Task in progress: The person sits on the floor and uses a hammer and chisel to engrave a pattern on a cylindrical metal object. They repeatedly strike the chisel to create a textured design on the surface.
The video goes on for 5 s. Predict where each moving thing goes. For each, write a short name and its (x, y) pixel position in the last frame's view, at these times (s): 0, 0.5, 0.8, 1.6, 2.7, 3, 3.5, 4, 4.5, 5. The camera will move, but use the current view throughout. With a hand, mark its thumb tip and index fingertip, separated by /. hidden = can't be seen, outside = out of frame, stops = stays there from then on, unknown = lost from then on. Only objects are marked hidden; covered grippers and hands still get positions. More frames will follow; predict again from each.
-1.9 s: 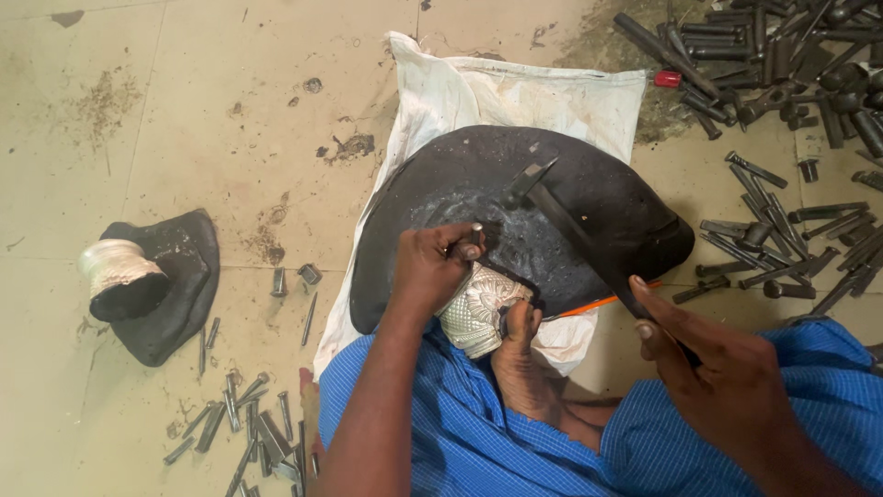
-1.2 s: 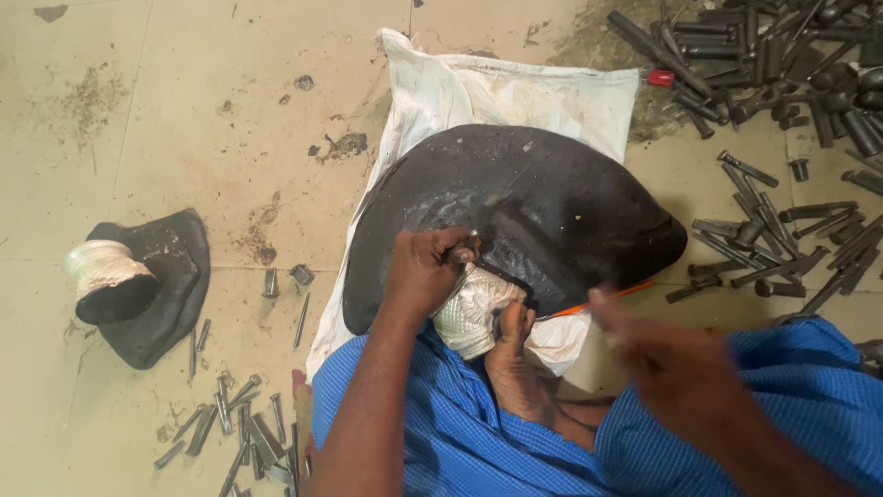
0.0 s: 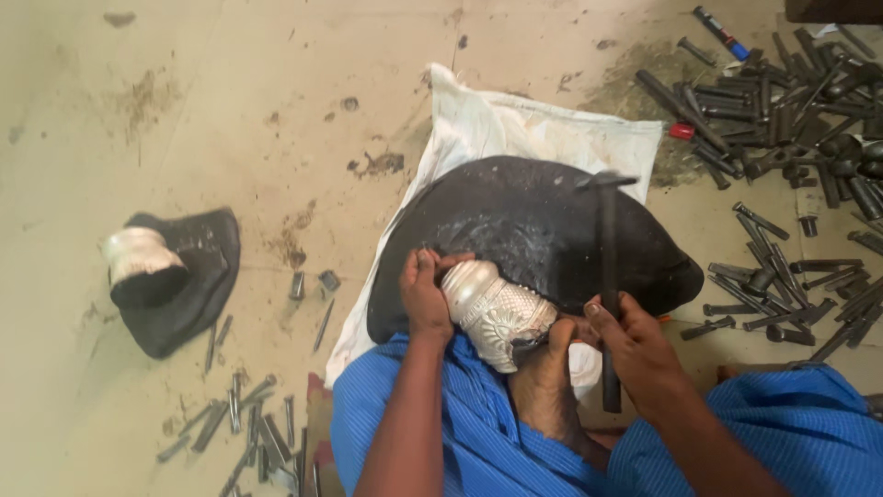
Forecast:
black-handled hammer: (610, 276) (642, 312) (662, 312) (603, 303) (650, 269) (642, 301) (616, 281) (773, 214) (617, 291) (581, 307)
small steel chisel: (426, 260) (400, 242) (425, 280) (483, 282) (460, 274) (485, 272) (483, 271) (483, 274) (438, 236) (446, 238)
left hand: (427, 243)/(440, 257) (410, 243)/(421, 242) (437, 275)/(434, 267) (483, 286)/(487, 265) (474, 278)/(476, 264) (498, 272)/(493, 262) (496, 275)/(490, 263) (494, 277)/(490, 263) (447, 236)/(449, 236) (445, 234)/(457, 248)
right hand: (593, 311)/(584, 314) (636, 366)/(626, 359) (681, 387)/(683, 380) (660, 389)/(654, 327) (684, 369)/(689, 310) (684, 389)/(684, 328) (665, 371)/(666, 311) (728, 353)/(728, 291) (615, 341)/(612, 333) (584, 346)/(578, 350)

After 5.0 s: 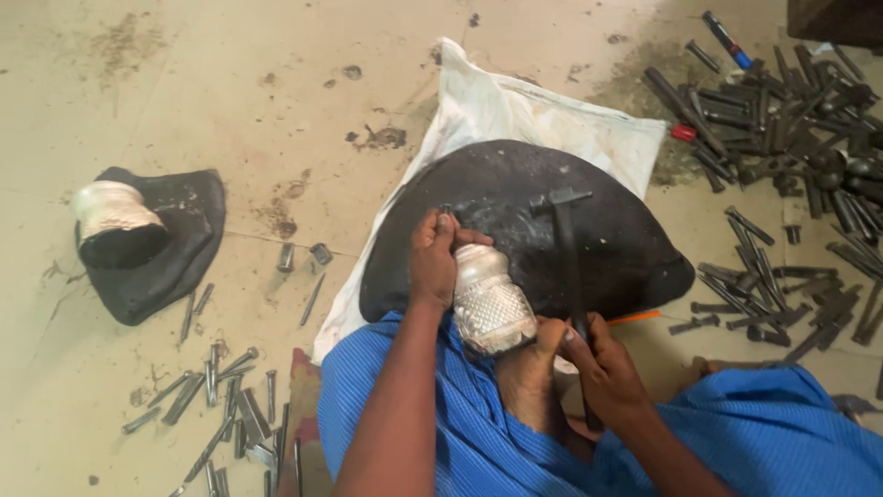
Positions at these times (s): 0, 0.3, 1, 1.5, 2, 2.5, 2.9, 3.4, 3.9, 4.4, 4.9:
black-handled hammer: (574, 297) (572, 296) (641, 299) (585, 293) (631, 270) (756, 247) (677, 263) (610, 303) (843, 300) (585, 308) (674, 339)
small steel chisel: (446, 218) (450, 209) (473, 254) (477, 257) (478, 257) (474, 257) (465, 242) (490, 250) (489, 253) (483, 258) (473, 214)
left hand: (445, 213)/(456, 229) (449, 205)/(460, 217) (481, 253)/(479, 242) (488, 256)/(486, 241) (487, 254)/(487, 244) (482, 257)/(485, 248) (476, 246)/(478, 236) (498, 251)/(496, 239) (495, 255)/(494, 243) (491, 254)/(489, 246) (473, 209)/(470, 209)
right hand: (574, 335)/(567, 339) (569, 334)/(567, 333) (666, 378)/(667, 366) (626, 380)/(623, 321) (663, 368)/(671, 301) (684, 363)/(696, 303) (684, 382)/(707, 326) (639, 391)/(646, 339) (697, 370)/(708, 323) (659, 356)/(672, 301) (678, 415)/(692, 370)

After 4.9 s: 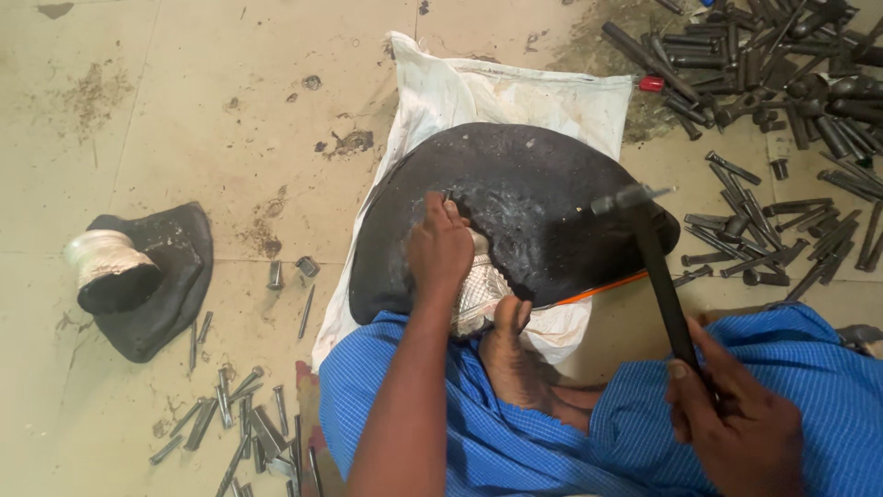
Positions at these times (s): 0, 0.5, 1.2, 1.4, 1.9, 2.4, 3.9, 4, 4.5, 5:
black-handled hammer: (665, 297) (667, 292) (629, 284) (608, 290) (529, 300) (590, 256) (626, 282) (562, 296) (611, 276) (665, 290)
small steel chisel: (448, 204) (449, 223) (449, 254) (450, 260) (445, 263) (447, 259) (462, 257) (459, 257) (460, 258) (421, 221)
engraved silver vessel: (477, 286) (462, 291) stops
left hand: (446, 199)/(445, 200) (408, 209)/(421, 220) (459, 255)/(456, 241) (462, 258)/(456, 245) (466, 260)/(456, 248) (457, 262)/(455, 250) (470, 260)/(467, 244) (470, 257)/(467, 242) (470, 262)/(464, 245) (428, 215)/(426, 218)
right hand: (679, 372)/(688, 325) (686, 379)/(694, 331) (670, 373)/(667, 320) (653, 376)/(652, 321) (591, 362)/(581, 309) (626, 353)/(629, 286) (613, 364)/(611, 309) (604, 361)/(598, 313) (622, 360)/(621, 329) (671, 370)/(685, 323)

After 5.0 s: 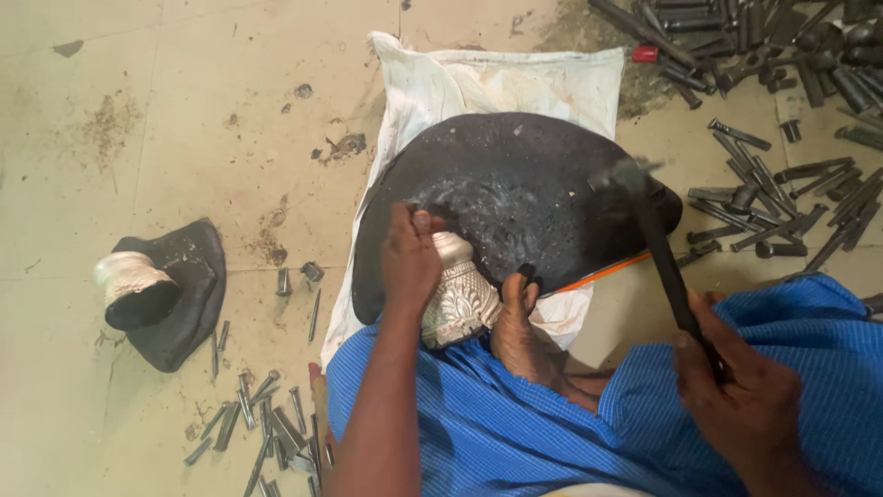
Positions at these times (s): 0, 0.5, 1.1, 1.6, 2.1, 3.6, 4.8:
black-handled hammer: (668, 269) (651, 291) (623, 296) (609, 284) (543, 265) (566, 242) (645, 238)
small steel chisel: (415, 218) (402, 216) (409, 244) (438, 239) (440, 240) (416, 245) (451, 238)
engraved silver vessel: (458, 290) (463, 280) (458, 268) stops
left hand: (421, 213)/(421, 215) (405, 203)/(417, 221) (424, 238)/(417, 227) (448, 241)/(446, 225) (447, 239)/(445, 226) (430, 239)/(430, 227) (452, 243)/(452, 225)
right hand: (679, 351)/(690, 301) (668, 362)/(675, 315) (651, 366)/(653, 319) (640, 351)/(641, 299) (616, 342)/(601, 297) (617, 316)/(611, 278) (633, 362)/(634, 350)

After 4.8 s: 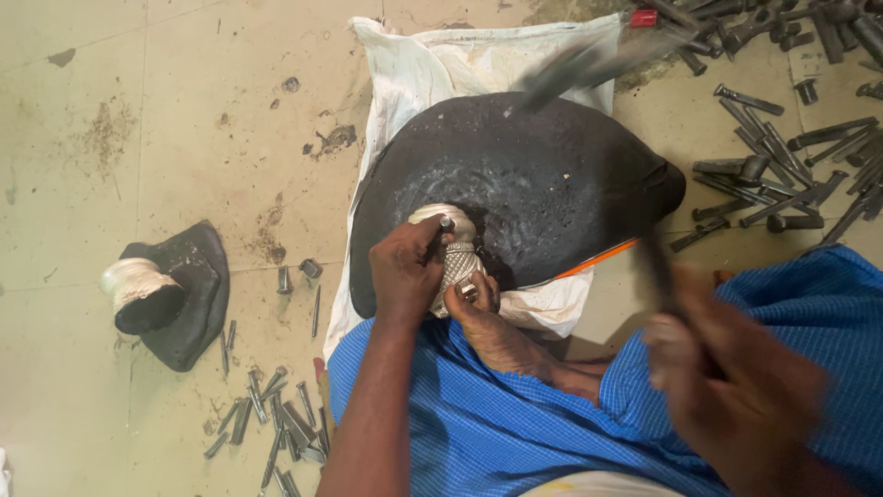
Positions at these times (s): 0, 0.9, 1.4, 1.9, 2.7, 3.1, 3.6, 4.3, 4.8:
black-handled hammer: (642, 221) (611, 249) (561, 247) (641, 270) (650, 278) (608, 280) (617, 269) (560, 259) (523, 254)
small steel chisel: (443, 231) (442, 233) (427, 230) (403, 183) (397, 256) (390, 240) (417, 226) (426, 236) (426, 237)
engraved silver vessel: (454, 258) (454, 258) (454, 258) (453, 261) (453, 282) (443, 269) stops
left hand: (445, 234)/(443, 217) (443, 238)/(443, 220) (430, 229)/(431, 219) (412, 182)/(412, 189) (417, 249)/(420, 250) (398, 243)/(396, 248) (436, 234)/(427, 227) (429, 243)/(436, 234) (429, 243)/(434, 235)
right hand: (632, 350)/(633, 338) (607, 348)/(608, 297) (609, 332)/(609, 288) (658, 347)/(673, 298) (673, 356)/(680, 310) (638, 360)/(645, 312) (651, 357)/(652, 306) (617, 340)/(609, 289) (606, 338)/(597, 315)

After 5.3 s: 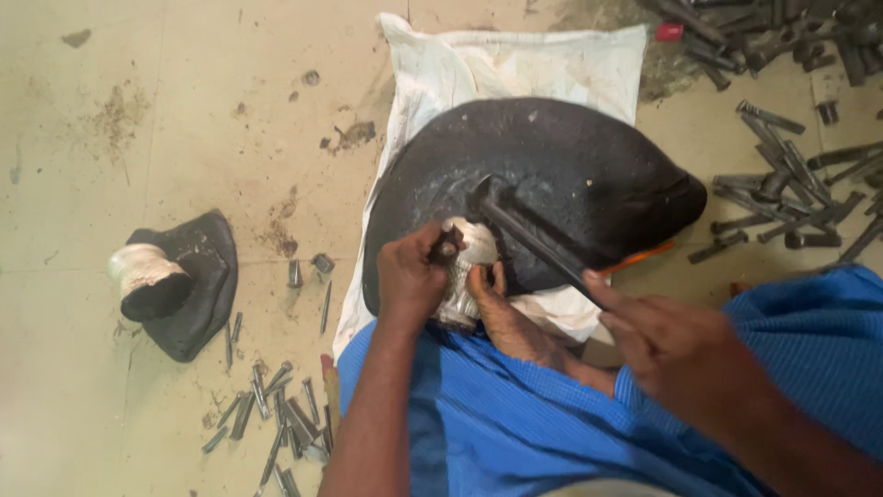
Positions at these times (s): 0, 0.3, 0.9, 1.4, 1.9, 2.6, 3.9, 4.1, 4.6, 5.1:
black-handled hammer: (555, 257) (563, 237) (666, 217) (626, 282) (586, 269) (631, 179) (558, 247) (736, 168) (568, 272) (538, 263)
small steel chisel: (444, 236) (448, 236) (389, 242) (394, 236) (429, 236) (431, 235) (421, 237) (395, 235) (422, 234) (429, 240)
engraved silver vessel: (465, 272) (465, 272) (465, 272) (446, 265) stops
left hand: (450, 238)/(453, 236) (448, 239)/(452, 236) (416, 243)/(420, 236) (409, 237)/(408, 228) (432, 239)/(432, 225) (430, 239)/(431, 227) (421, 239)/(424, 229) (412, 238)/(414, 229) (421, 242)/(428, 225) (425, 245)/(433, 231)
right hand: (614, 318)/(601, 264) (632, 320)/(621, 257) (681, 325)/(690, 271) (663, 378)/(666, 325) (630, 348)/(626, 299) (661, 308)/(655, 272) (600, 307)/(586, 248) (714, 301)/(733, 233) (609, 356)/(609, 298) (610, 362)/(603, 309)

